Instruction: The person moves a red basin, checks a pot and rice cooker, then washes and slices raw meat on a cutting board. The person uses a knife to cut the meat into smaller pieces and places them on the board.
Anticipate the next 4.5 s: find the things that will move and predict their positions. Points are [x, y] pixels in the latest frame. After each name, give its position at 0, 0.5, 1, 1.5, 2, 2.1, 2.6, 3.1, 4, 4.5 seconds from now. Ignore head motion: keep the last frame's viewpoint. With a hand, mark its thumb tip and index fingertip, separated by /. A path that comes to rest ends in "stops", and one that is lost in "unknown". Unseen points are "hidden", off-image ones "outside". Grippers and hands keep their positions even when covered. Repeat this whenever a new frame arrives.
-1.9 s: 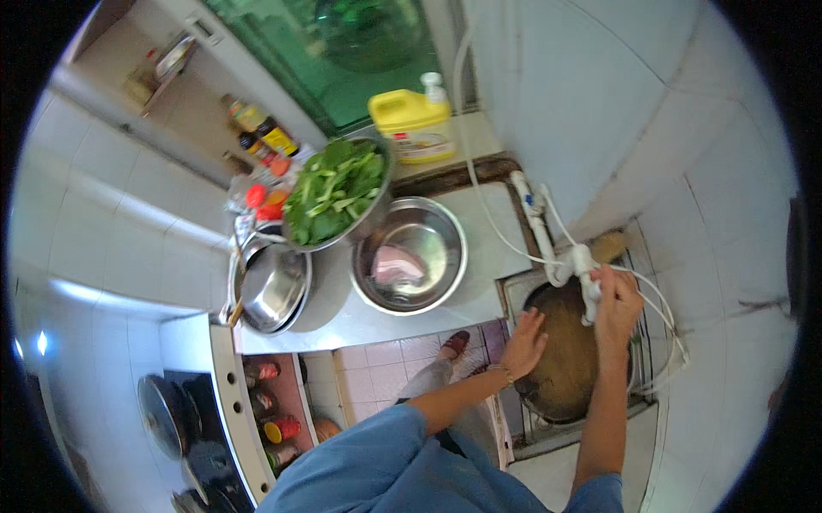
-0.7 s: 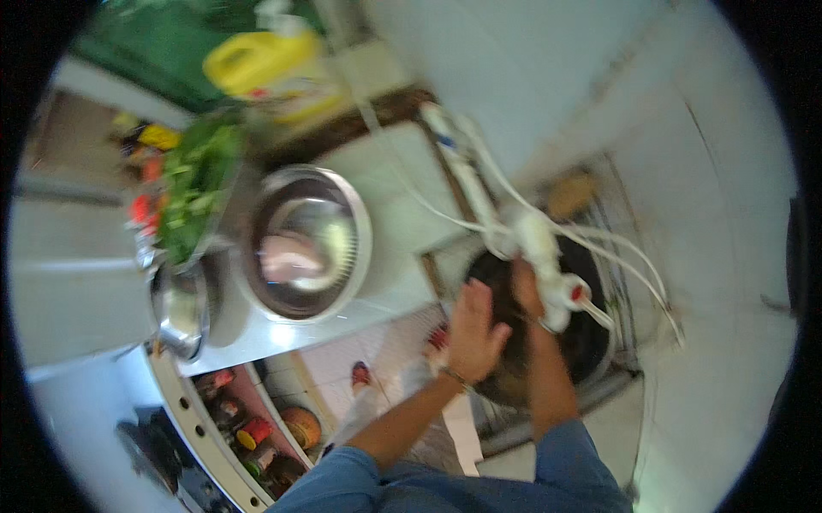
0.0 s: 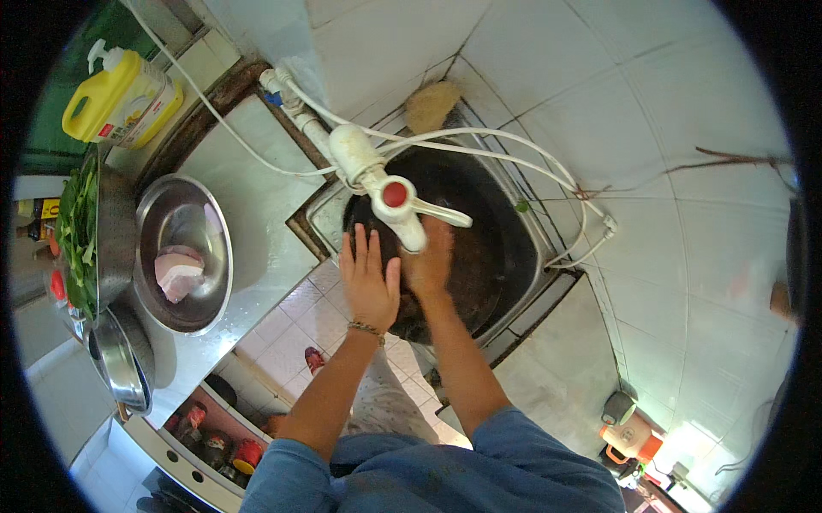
round dark wooden cutting board: [430, 256] [421, 246] [428, 248] [438, 256] [475, 353] [492, 381] [530, 410] [555, 393] stops
pale fatty pork piece with skin: [180, 281] [180, 281] [180, 281] [180, 281] [180, 281] [180, 281] [180, 281] [180, 281] [209, 251] [206, 277]
pork piece with red lean meat: [180, 259] [180, 259] [180, 259] [180, 259] [180, 259] [180, 259] [180, 259] [180, 259] [199, 260] [210, 260]
left hand: [392, 259]/[372, 232] [449, 311]/[442, 293] [389, 275]/[382, 285] [388, 247]/[382, 259] [360, 354]/[374, 365] [384, 386]/[394, 397] [475, 425]/[466, 414] [306, 399]/[306, 389] [211, 259]/[204, 226] [207, 269]/[196, 243]
right hand: [404, 236]/[431, 215] [506, 205]/[482, 162] [464, 304]/[486, 291] [451, 323]/[447, 324] [466, 409]/[463, 401] [477, 438]/[475, 431] [481, 469]/[488, 458] [502, 435]/[495, 423] [451, 431]/[450, 426] [199, 261]/[220, 229]

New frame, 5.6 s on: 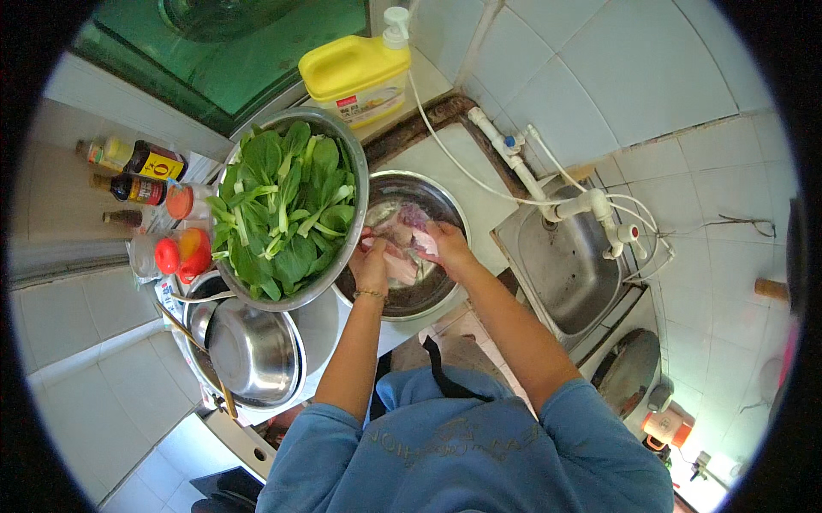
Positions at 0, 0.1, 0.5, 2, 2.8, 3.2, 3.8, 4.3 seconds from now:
pale fatty pork piece with skin: [398, 265] [400, 266] [388, 255] [500, 256] [617, 354] [623, 362] [624, 371] [622, 377]
pork piece with red lean meat: [417, 231] [418, 229] [400, 219] [605, 336] [638, 379] stops
left hand: [384, 240]/[367, 228] [380, 240]/[358, 229] [390, 248]/[374, 248] [484, 233]/[494, 232] [617, 347]/[619, 331] [612, 361]/[628, 343] [618, 370]/[631, 348] [613, 375]/[628, 355]
right hand: [424, 223]/[419, 227] [424, 222]/[421, 228] [411, 234]/[427, 221] [609, 345]/[611, 330] [541, 460]/[541, 458] [504, 399]/[503, 397] [510, 322]/[510, 319] [534, 335]/[536, 331]

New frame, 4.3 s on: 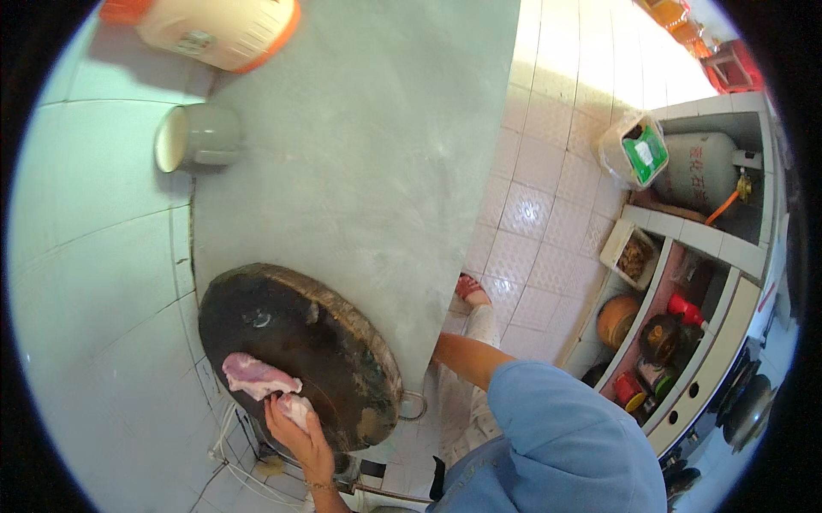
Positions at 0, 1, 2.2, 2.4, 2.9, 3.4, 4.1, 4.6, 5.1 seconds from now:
steel cleaver with black handle: hidden [418, 425] [307, 463] [306, 460] [302, 460] [296, 449] [304, 433] [304, 438] [333, 466]
left hand: [309, 412]/[273, 398] outside [333, 509]/[310, 497] [336, 485]/[316, 469] [317, 465]/[301, 448] [306, 442]/[315, 429] [334, 440]/[334, 434] [321, 449]/[315, 438] [325, 449]/[311, 438]
right hand: [384, 323]/[379, 307] [486, 428]/[494, 414] [315, 464]/[324, 458] [314, 461]/[326, 456] [321, 459]/[337, 464] [320, 458]/[324, 444] [317, 433]/[315, 427] [323, 439]/[318, 433] [359, 460]/[331, 461]

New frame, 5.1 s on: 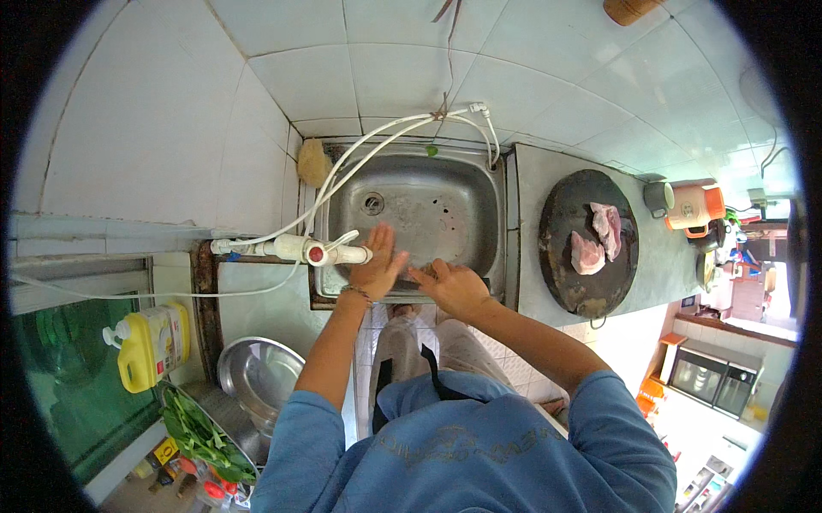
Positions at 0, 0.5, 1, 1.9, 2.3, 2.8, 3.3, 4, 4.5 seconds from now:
pale fatty pork piece with skin: [587, 254] [587, 254] [587, 254] [581, 255] [591, 268] [585, 255] [576, 254] [585, 249] [564, 247]
steel cleaver with black handle: [401, 272] [393, 251] [403, 238] [608, 238] [609, 233] [595, 246] [595, 247] [591, 271] [586, 276]
white faucet lever with red cap: [333, 245] [333, 245] [340, 249] [291, 250] stops
left hand: [405, 253]/[387, 226] [440, 241]/[429, 218] [366, 223]/[332, 186] [567, 258]/[555, 227] [578, 281]/[570, 261] [565, 262]/[565, 241] [568, 254]/[551, 235] [557, 248]/[546, 236] [536, 248]/[536, 239]
right hand: [434, 301]/[415, 268] [431, 290]/[430, 274] [426, 271]/[426, 266] [620, 275]/[620, 265] [623, 272]/[622, 261] [609, 285]/[610, 279] [607, 286]/[606, 274] [608, 315]/[615, 287] [602, 319]/[610, 289]

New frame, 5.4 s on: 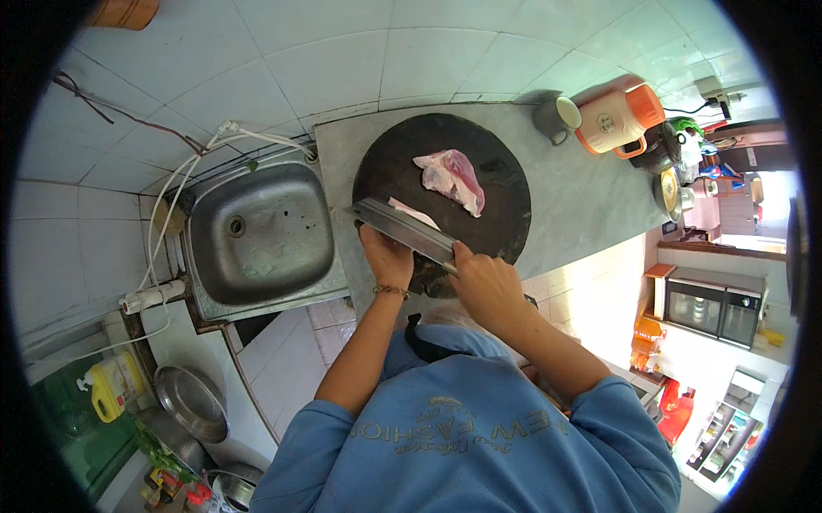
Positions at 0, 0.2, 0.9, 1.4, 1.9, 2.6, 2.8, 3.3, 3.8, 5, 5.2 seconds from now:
pale fatty pork piece with skin: [411, 218] [411, 221] [398, 223] [406, 207] [408, 214] [412, 227] [412, 225] [402, 204] [411, 212] [421, 219] [419, 220]
steel cleaver with black handle: [406, 231] [395, 222] [364, 199] [410, 154] [406, 177] [425, 220] [412, 194] [402, 198] [405, 241] [401, 195] [404, 203]
left hand: [399, 222]/[385, 210] [408, 229]/[389, 212] [411, 227]/[390, 211] [401, 216]/[396, 189] [400, 228]/[402, 203] [400, 245]/[407, 221] [397, 241]/[406, 217] [395, 225]/[392, 197] [424, 240]/[403, 209] [417, 242]/[411, 217] [419, 238]/[405, 213]
right hand: [453, 277]/[462, 251] [443, 269]/[456, 252] [411, 231]/[423, 230] [440, 209]/[453, 216] [438, 241]/[443, 229] [449, 279]/[453, 269] [439, 260]/[444, 250] [435, 262]/[442, 245] [443, 300]/[454, 260] [433, 260]/[442, 231] [437, 266]/[448, 237]

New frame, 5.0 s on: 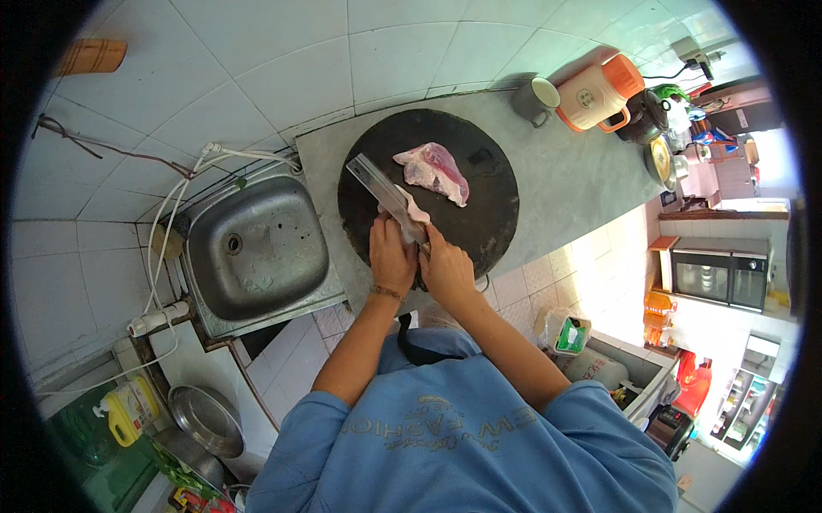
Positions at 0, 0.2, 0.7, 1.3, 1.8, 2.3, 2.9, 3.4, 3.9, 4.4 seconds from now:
steel cleaver with black handle: [387, 195] [390, 202] [410, 222] [399, 200] [435, 178] [394, 237] [391, 232] [361, 224] [352, 220] [369, 229]
thin pale pork slice: hidden hidden hidden [434, 211] [415, 212] [395, 212] [397, 213] [393, 215] [387, 213] [395, 216]
left hand: [407, 239]/[398, 215] [408, 235]/[391, 212] [410, 239]/[388, 207] [409, 238]/[390, 204] [412, 229]/[395, 206] [397, 227]/[382, 216] [397, 229]/[382, 216] [392, 228]/[381, 221] [387, 230]/[376, 224] [385, 227]/[374, 221]
right hand: [425, 255]/[431, 225] [430, 260]/[437, 231] [442, 278]/[452, 244] [436, 259]/[440, 233] [441, 233]/[444, 246] [444, 284]/[445, 239] [443, 273]/[442, 232] [416, 260]/[415, 221] [410, 258]/[410, 220] [419, 259]/[419, 222]

